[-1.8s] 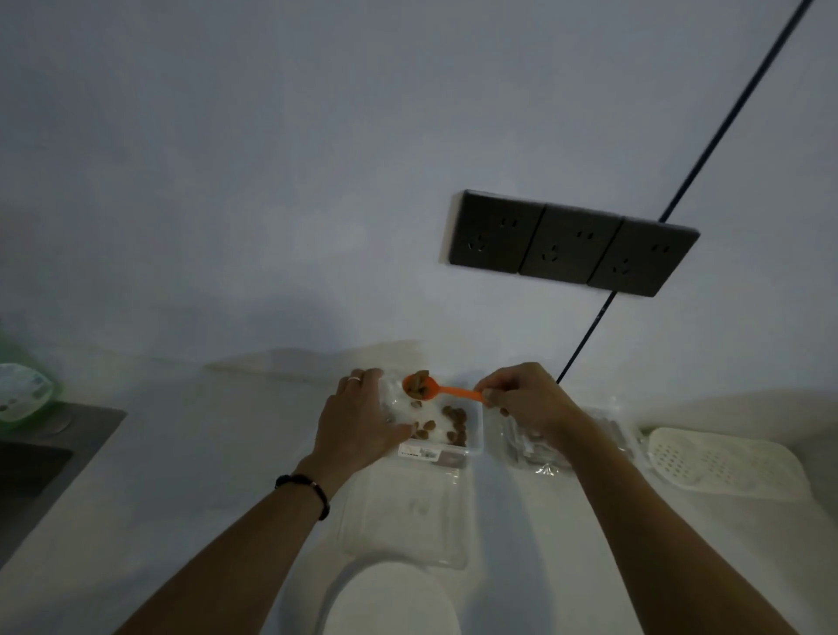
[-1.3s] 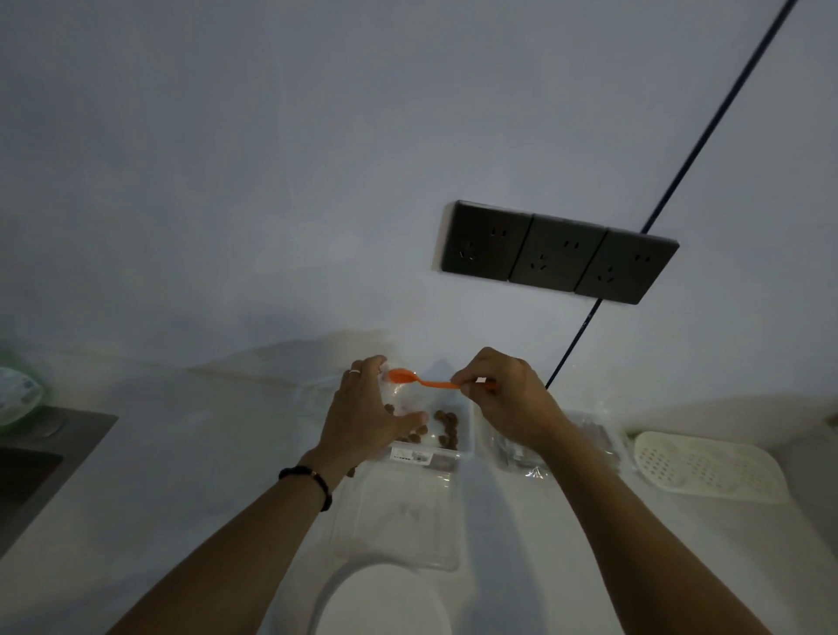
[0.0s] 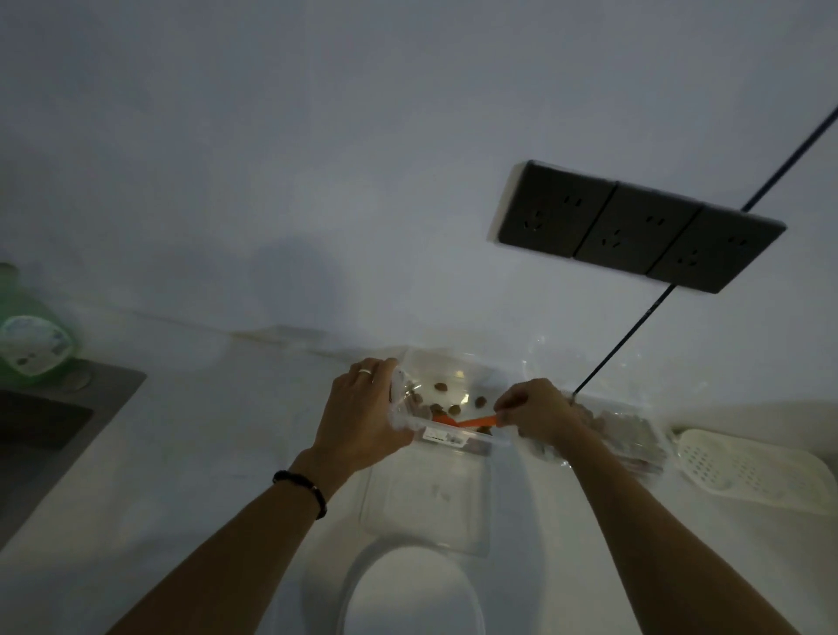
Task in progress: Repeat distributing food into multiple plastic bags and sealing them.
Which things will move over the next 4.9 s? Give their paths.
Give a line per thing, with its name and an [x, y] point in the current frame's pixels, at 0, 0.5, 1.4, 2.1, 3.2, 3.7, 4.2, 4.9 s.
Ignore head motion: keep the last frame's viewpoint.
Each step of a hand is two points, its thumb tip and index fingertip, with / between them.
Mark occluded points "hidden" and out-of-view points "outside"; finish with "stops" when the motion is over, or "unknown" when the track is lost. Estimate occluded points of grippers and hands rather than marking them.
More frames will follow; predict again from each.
orange plastic spoon: [482, 422] [462, 412] [488, 359] [505, 401] [462, 409] [493, 357] [493, 343] [461, 394]
small clear sealable food bag: [402, 403] [380, 400] [421, 373] [380, 381] [377, 387] [418, 372] [420, 364] [374, 380]
left hand: [422, 426]/[399, 381] [408, 425]/[377, 370] [460, 385]/[420, 325] [414, 398]/[376, 336] [406, 412]/[372, 348] [440, 392]/[405, 327] [453, 376]/[411, 314] [407, 398]/[369, 339]
right hand: [502, 419]/[497, 414] [477, 412]/[472, 409] [510, 352]/[499, 347] [538, 392]/[526, 388] [505, 414]/[492, 411] [544, 360]/[530, 356] [536, 339]/[519, 335] [490, 394]/[474, 392]

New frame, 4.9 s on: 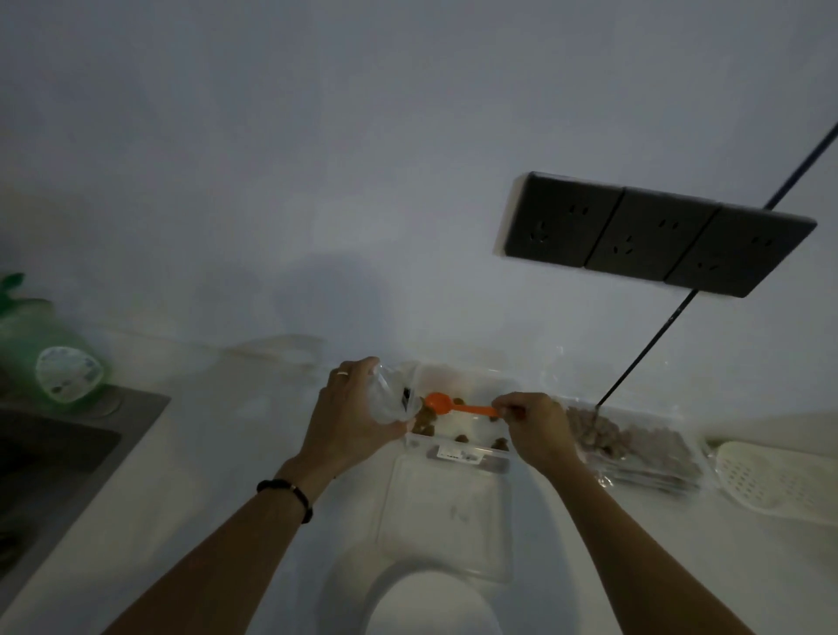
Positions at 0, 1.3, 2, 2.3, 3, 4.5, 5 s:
orange plastic spoon: [477, 410] [514, 372] [535, 367] [594, 444] outside outside outside
small clear sealable food bag: [386, 399] [418, 388] [449, 389] [474, 436] outside outside outside
left hand: [419, 417]/[380, 358] [443, 412]/[405, 346] [484, 414]/[436, 344] [512, 486]/[470, 388] outside/[563, 568] outside/[432, 594] outside
right hand: [507, 410]/[490, 408] [570, 375]/[553, 372] [585, 368]/[563, 359] [663, 482]/[647, 470] outside outside outside

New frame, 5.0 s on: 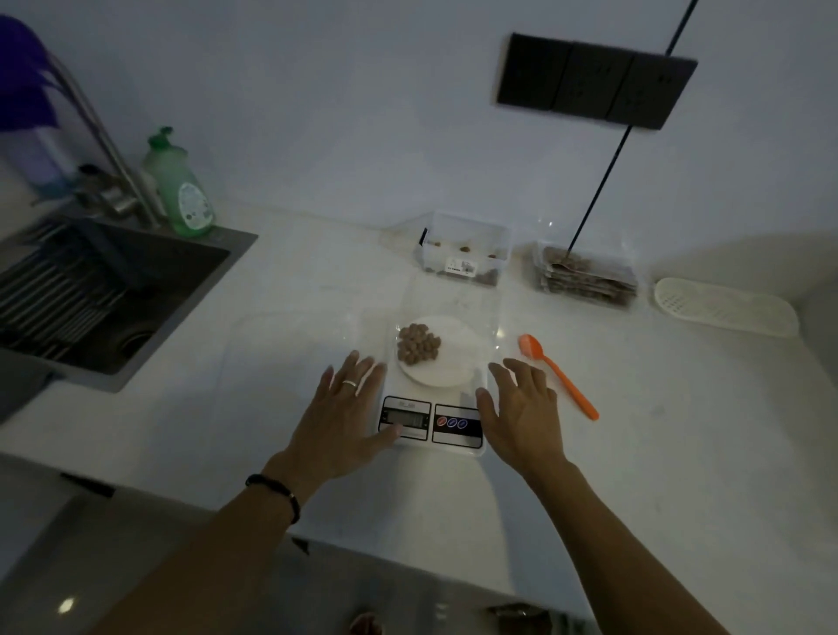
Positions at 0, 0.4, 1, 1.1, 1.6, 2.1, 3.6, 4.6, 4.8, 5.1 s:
small clear sealable food bag: [443, 347] [443, 347] [443, 347] [443, 347] [481, 339] [468, 316] [573, 273] [606, 264] [594, 267] [590, 273]
left hand: [403, 425]/[381, 358] [410, 431]/[389, 363] [429, 412]/[410, 346] [437, 400]/[418, 338] [469, 347]/[470, 297] [502, 266]/[507, 261] [591, 212]/[588, 221] [586, 190]/[593, 198] [559, 212]/[566, 221] [553, 240]/[554, 240]
right hand: [482, 390]/[495, 368] [480, 399]/[495, 375] [492, 391]/[507, 367] [498, 383]/[513, 363] [504, 349]/[527, 337] [524, 295]/[520, 287] [612, 209]/[603, 220] [636, 245]/[635, 263] [640, 278]/[638, 267] [642, 253]/[657, 248]

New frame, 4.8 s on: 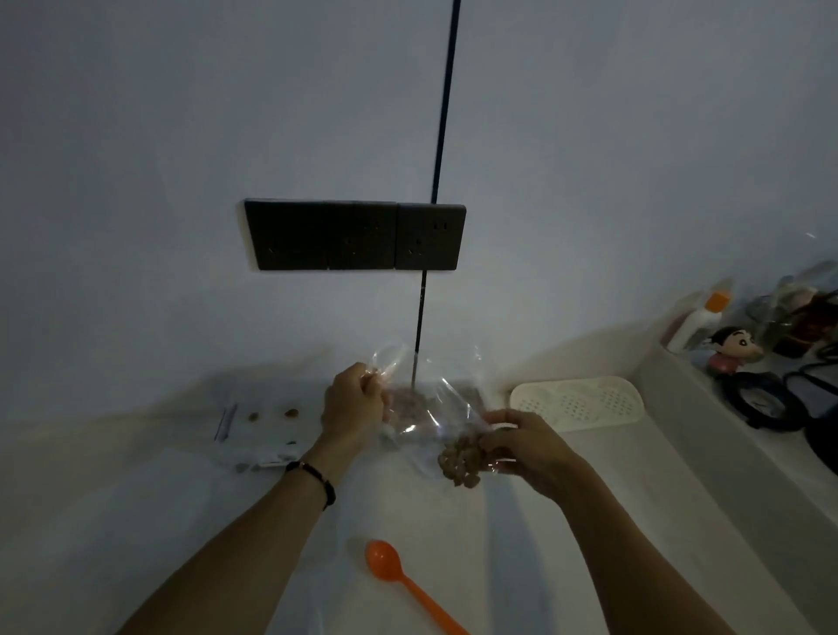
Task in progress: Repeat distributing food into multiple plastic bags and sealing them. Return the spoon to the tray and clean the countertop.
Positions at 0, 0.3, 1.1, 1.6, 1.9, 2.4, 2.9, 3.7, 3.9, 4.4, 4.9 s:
small clear sealable food bag: [436, 422] [440, 408] [437, 406] [446, 399] stops
clear container lid: [318, 537] [318, 537] [318, 537] [318, 537] [278, 519] [282, 502] [267, 421] [277, 409] [292, 411] [303, 409] [312, 409]
left hand: [373, 381]/[383, 393] [384, 397]/[385, 397] [423, 433]/[414, 405] [244, 498]/[232, 469] [222, 520]/[214, 524] [204, 506]/[202, 518] [166, 435]/[190, 428] [221, 422]/[218, 433] [233, 429]/[216, 436] [255, 415]/[246, 435] [256, 411]/[253, 420]
right hand: [482, 446]/[477, 427] [482, 388]/[497, 374] [454, 411]/[450, 401] [328, 483]/[336, 467] [334, 516]/[338, 518] [348, 493]/[340, 486] [361, 420]/[339, 410] [329, 428]/[323, 433] [335, 425]/[334, 432] [317, 428]/[336, 431] [321, 424]/[334, 415]

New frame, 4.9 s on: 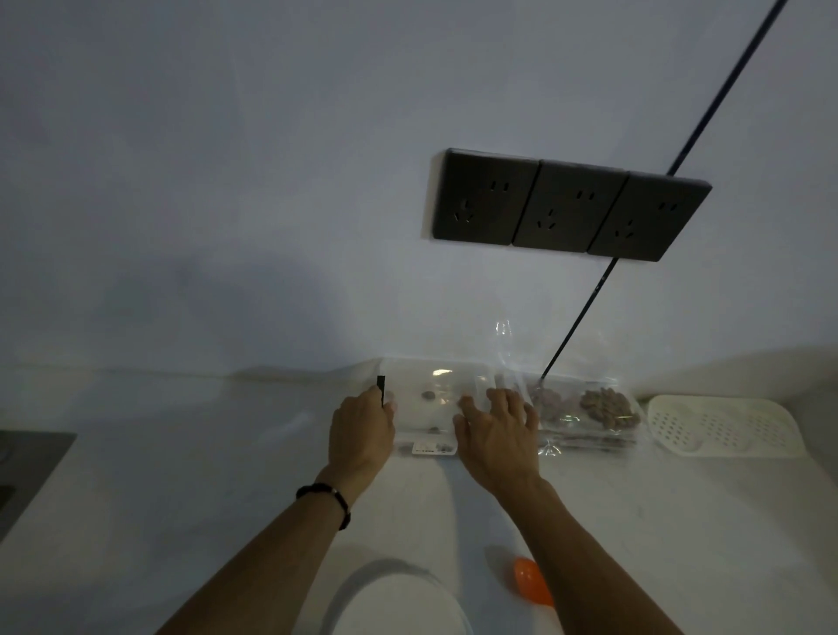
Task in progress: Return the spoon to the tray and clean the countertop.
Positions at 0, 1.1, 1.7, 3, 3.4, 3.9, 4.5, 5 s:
orange plastic spoon: [534, 584] [559, 610] [623, 515] [696, 428] [710, 427] stops
left hand: [389, 394]/[379, 402] outside/[571, 620] [620, 582]/[632, 624] [698, 435]/[674, 448] [688, 436]/[689, 419] [665, 484]/[644, 430] outside outside
right hand: [460, 418]/[465, 407] outside [644, 568]/[639, 584] [726, 424]/[727, 436] [759, 428]/[750, 434] [715, 455]/[728, 405] outside/[325, 590] outside

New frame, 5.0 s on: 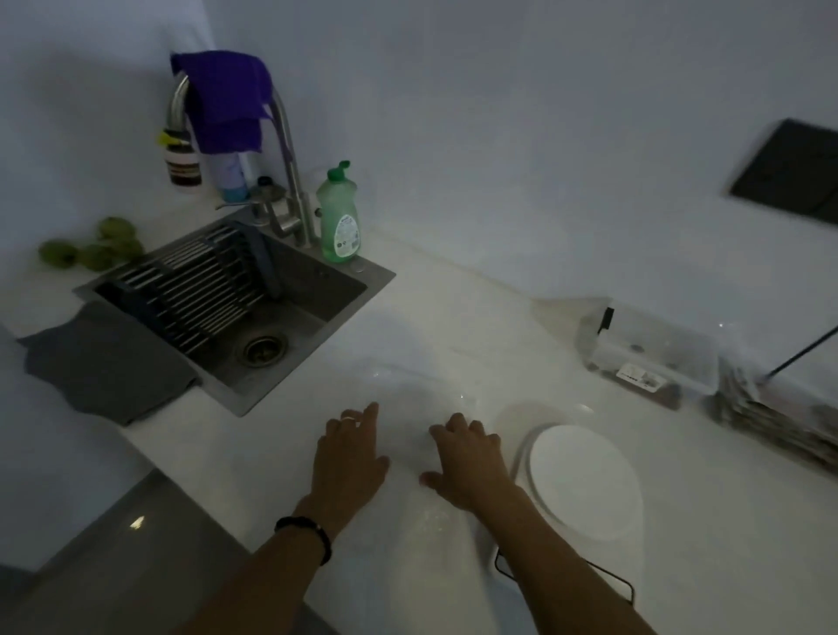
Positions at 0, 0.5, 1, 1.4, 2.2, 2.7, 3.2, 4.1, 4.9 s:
white digital kitchen scale: [580, 516] [580, 516] [580, 516] [580, 516] [580, 516] [580, 516] [580, 516] [534, 472] [525, 400]
large translucent plastic bag: [409, 439] [374, 508] outside outside outside hidden hidden hidden hidden
left hand: [390, 448]/[373, 394] [334, 491]/[337, 483] outside outside outside outside/[112, 597] [454, 573]/[439, 497] [531, 547]/[502, 425] [501, 448]/[490, 372]
right hand: [421, 473]/[434, 430] [404, 455]/[396, 456] outside outside outside [186, 616]/[214, 539] [546, 551]/[571, 494] [556, 482]/[584, 451] [530, 455]/[547, 424]

